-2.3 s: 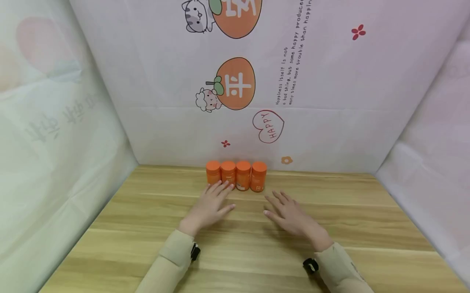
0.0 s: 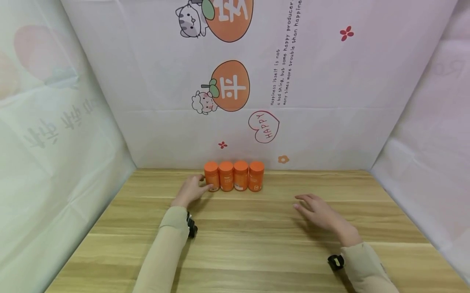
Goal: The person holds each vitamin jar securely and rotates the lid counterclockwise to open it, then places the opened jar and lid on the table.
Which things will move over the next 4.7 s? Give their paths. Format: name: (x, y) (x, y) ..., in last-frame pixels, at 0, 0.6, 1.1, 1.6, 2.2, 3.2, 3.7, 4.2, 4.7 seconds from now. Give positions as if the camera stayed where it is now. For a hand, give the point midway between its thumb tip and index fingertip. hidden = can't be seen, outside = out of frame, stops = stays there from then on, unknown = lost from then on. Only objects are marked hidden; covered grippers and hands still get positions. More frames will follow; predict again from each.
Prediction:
orange vitamin jar: (212, 179) (212, 179) (212, 179) (212, 179) (211, 179) (212, 184) (212, 187) (216, 190) (224, 192)
orange jar lid: (211, 167) (211, 167) (211, 167) (212, 167) (211, 168) (214, 172) (216, 175) (223, 180) (232, 183)
left hand: (213, 181) (217, 180) (219, 181) (219, 181) (218, 180) (216, 189) (216, 192) (220, 196) (227, 199)
right hand: (300, 201) (309, 199) (313, 199) (314, 199) (313, 199) (304, 199) (298, 199) (291, 198) (283, 197)

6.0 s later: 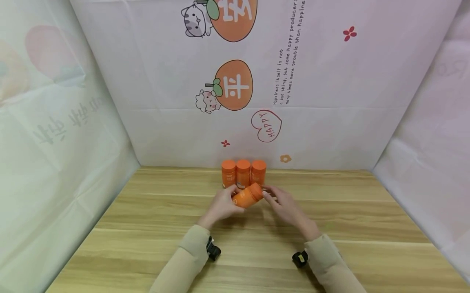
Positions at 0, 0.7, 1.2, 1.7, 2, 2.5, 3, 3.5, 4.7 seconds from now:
orange vitamin jar: (246, 197) (248, 201) (248, 202) (247, 203) (247, 204) (247, 206) (248, 207) (250, 207) (253, 204)
orange jar lid: (257, 191) (259, 195) (260, 198) (260, 198) (259, 199) (260, 201) (262, 203) (263, 203) (267, 200)
right hand: (266, 189) (262, 192) (260, 197) (260, 196) (260, 198) (261, 201) (263, 203) (265, 204) (271, 192)

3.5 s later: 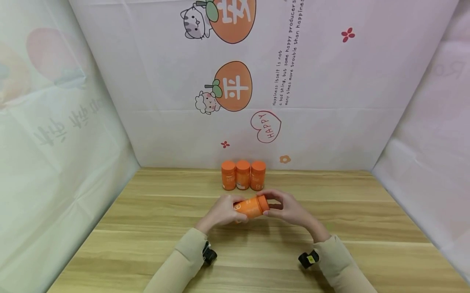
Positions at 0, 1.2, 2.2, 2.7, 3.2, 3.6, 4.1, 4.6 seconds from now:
right hand: (265, 204) (270, 192) (270, 195) (270, 197) (270, 198) (270, 201) (271, 202) (271, 198)

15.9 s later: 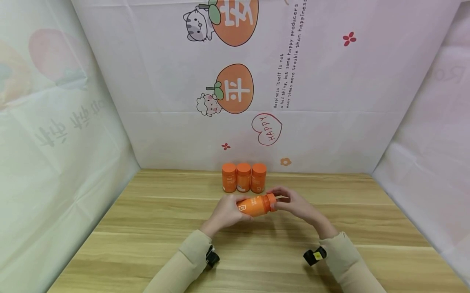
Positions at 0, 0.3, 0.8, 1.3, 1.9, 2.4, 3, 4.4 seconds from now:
orange vitamin jar: (254, 206) (253, 205) (252, 204) (252, 202) (248, 199) (244, 195) (238, 192) (225, 188)
orange jar lid: (272, 202) (272, 201) (273, 200) (274, 199) (275, 198) (278, 196) (281, 195) (293, 196)
left hand: (258, 210) (258, 209) (257, 207) (256, 205) (252, 202) (249, 200) (243, 197) (230, 193)
right hand: (273, 199) (274, 196) (276, 195) (276, 196) (279, 196) (283, 193) (285, 194) (295, 194)

